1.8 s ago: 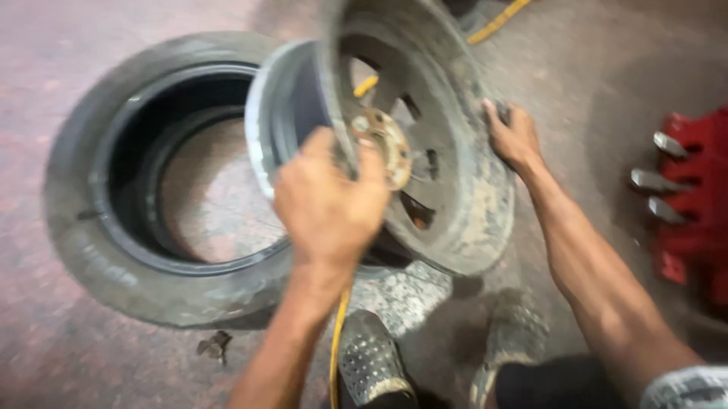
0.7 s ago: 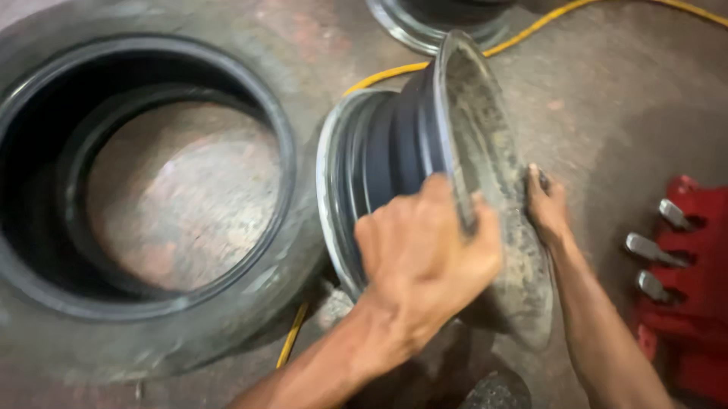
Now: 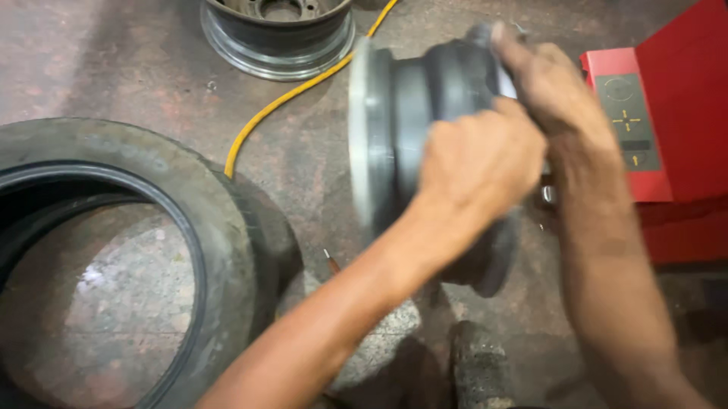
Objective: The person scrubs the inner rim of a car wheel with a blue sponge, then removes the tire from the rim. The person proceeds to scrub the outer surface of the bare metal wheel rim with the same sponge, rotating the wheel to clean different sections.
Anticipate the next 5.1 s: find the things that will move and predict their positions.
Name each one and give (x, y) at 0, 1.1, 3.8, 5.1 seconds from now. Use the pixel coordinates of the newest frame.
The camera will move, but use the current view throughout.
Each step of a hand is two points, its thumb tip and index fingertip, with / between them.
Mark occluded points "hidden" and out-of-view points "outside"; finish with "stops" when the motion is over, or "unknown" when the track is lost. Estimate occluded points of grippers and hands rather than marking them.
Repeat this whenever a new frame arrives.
grey alloy wheel rim: (432, 159) (500, 133) (510, 162) (513, 143)
blue and dark scrubbing sponge: hidden (507, 179) (505, 100) (512, 163)
left hand: (518, 132)/(495, 121) (443, 38)/(414, 31) (470, 86)/(462, 88) (480, 80)/(481, 82)
right hand: (501, 37)/(486, 69) (493, 160)/(498, 161) (487, 95)/(510, 82) (495, 145)/(509, 145)

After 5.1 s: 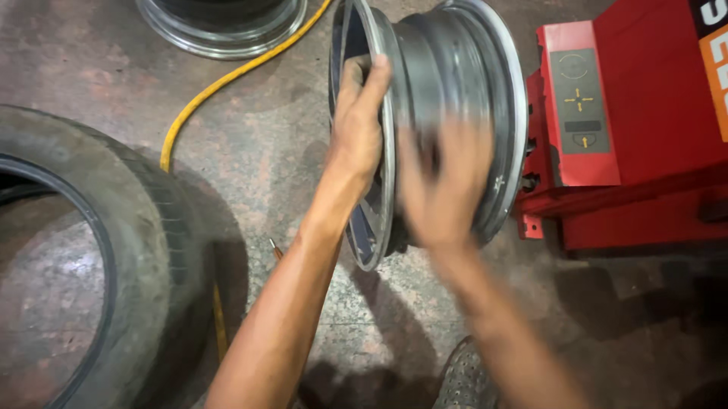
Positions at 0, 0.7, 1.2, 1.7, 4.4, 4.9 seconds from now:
grey alloy wheel rim: (428, 131) (427, 119) (418, 85) (432, 142) (426, 109) (420, 114)
blue and dark scrubbing sponge: (425, 153) (400, 16) (405, 23) (408, 47) hidden hidden
left hand: (379, 58)/(394, 61) (367, 89)/(350, 62) (351, 151)/(345, 148) (340, 89)/(389, 108) (373, 116)/(371, 98) (361, 184)/(349, 167)
right hand: (406, 133)/(424, 133) (380, 12)/(402, 6) (385, 33)/(411, 36) (389, 52)/(418, 39) unknown

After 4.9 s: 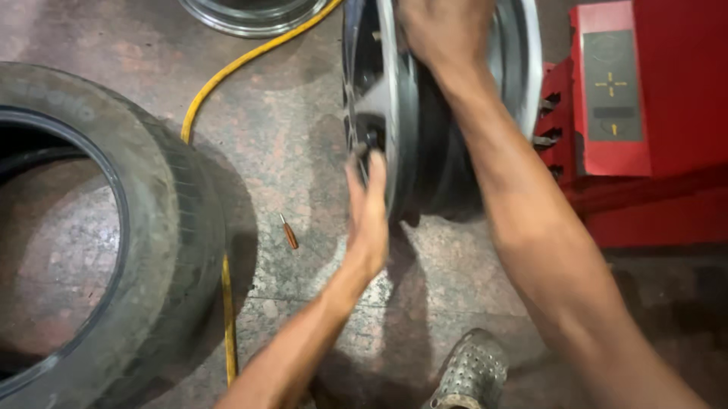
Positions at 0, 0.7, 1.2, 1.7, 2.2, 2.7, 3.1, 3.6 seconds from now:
grey alloy wheel rim: (438, 97) (423, 90) (429, 79) (430, 81) (431, 78) (431, 79) (421, 87) (416, 74)
blue and dark scrubbing sponge: hidden (414, 111) outside (414, 36) (420, 86) (409, 60) (399, 39) (400, 114)
left hand: (373, 163)/(364, 149) (351, 41)/(351, 46) (350, 40)/(349, 24) (350, 38)/(352, 25) (348, 39)/(340, 29) (351, 122)/(328, 110) (342, 126)/(359, 137) (344, 74)/(353, 86)
right hand: outside/(406, 1) (392, 75)/(414, 68) (387, 11)/(414, 5) (389, 47)/(407, 46) (387, 63)/(397, 66) outside (378, 42)/(398, 40) (375, 68)/(396, 75)

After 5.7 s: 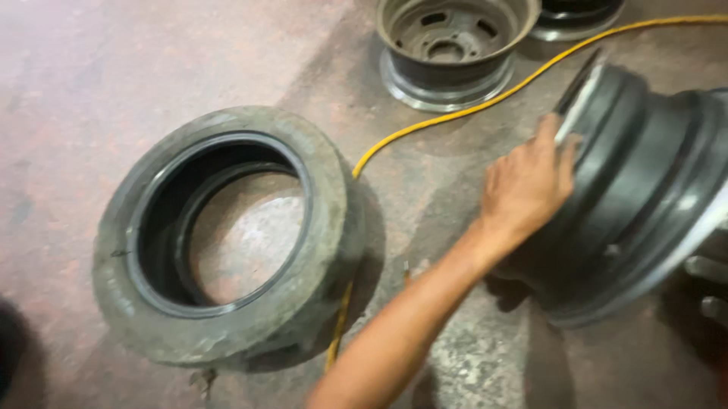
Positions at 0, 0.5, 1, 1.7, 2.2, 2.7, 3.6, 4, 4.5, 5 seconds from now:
grey alloy wheel rim: (620, 187) (638, 187) (591, 180) (604, 182) (609, 193) (618, 206) stops
blue and dark scrubbing sponge: hidden hidden (664, 190) (579, 192) (607, 132) (606, 175) (588, 252) (609, 197) (613, 156) (592, 221)
left hand: (570, 145)/(551, 129) (612, 145)/(584, 94) (581, 103)/(575, 67) (570, 92)/(582, 73) (567, 87)/(573, 65) (568, 123)/(579, 87) (571, 112)/(567, 80) (573, 108)/(575, 75) (570, 119)/(575, 83) (564, 115)/(564, 83)

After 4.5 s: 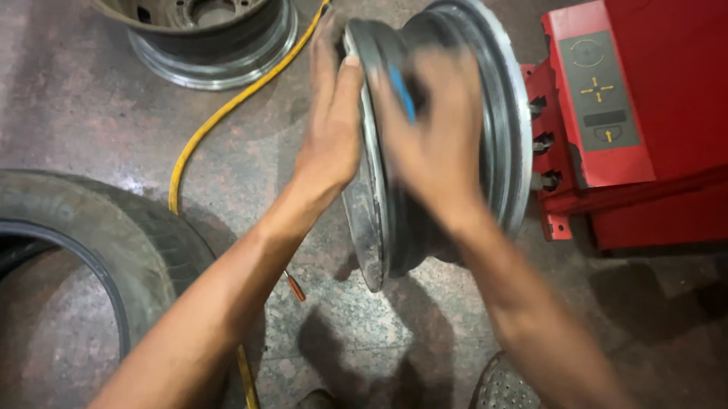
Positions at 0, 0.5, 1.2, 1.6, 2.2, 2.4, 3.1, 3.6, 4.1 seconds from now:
grey alloy wheel rim: (435, 142) (430, 139) (428, 129) (431, 123) (420, 127) (417, 130) (394, 143) (390, 132) (396, 136)
blue and dark scrubbing sponge: (404, 95) (411, 180) (408, 148) (405, 109) (406, 201) (424, 233) (373, 167) (379, 210) (357, 114)
left hand: (348, 64)/(337, 14) (338, 61)/(326, 18) (336, 50)/(328, 10) (346, 41)/(320, 1) (377, 195)/(382, 206) (358, 143)/(371, 182) (284, 53)/(257, 15) (283, 55)/(267, 8) (283, 46)/(269, 5)
right hand: (382, 98)/(398, 100) (379, 142)/(395, 138) (375, 121)/(389, 119) (379, 88)/(401, 92) (391, 193)/(397, 187) (402, 220)/(408, 206) (357, 173)/(360, 154) (354, 174)/(358, 152) (346, 136)/(358, 115)

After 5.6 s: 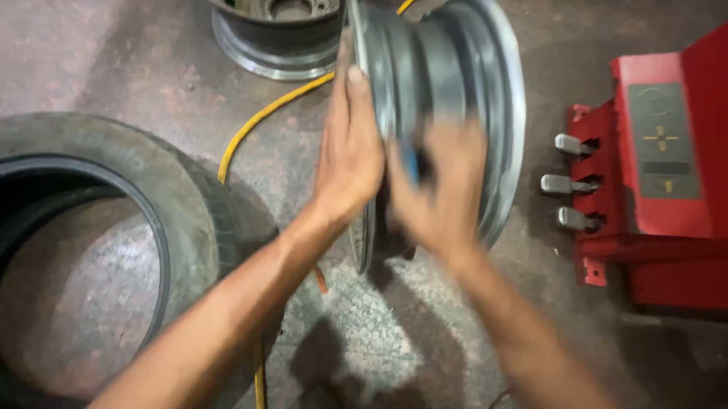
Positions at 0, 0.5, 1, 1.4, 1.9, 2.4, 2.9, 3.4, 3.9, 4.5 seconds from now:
grey alloy wheel rim: (432, 131) (435, 119) (421, 111) (409, 130) (407, 118) (403, 122) (410, 132) (401, 136) (375, 150) (383, 146)
blue and dark scrubbing sponge: (411, 164) (411, 113) (393, 123) (379, 132) (376, 107) (382, 137) (388, 126) (370, 42) (342, 148) (337, 68)
left hand: (354, 73)/(347, 33) (352, 32)/(344, 2) (368, 138)/(367, 177) (313, 85)/(320, 80) (320, 62)/(317, 20) (327, 87)/(320, 41) (332, 83)/(323, 34) (344, 193)/(339, 162) (273, 89)/(262, 43) (290, 85)/(284, 47)
right hand: (391, 145)/(405, 145) (390, 104)/(401, 96) unknown

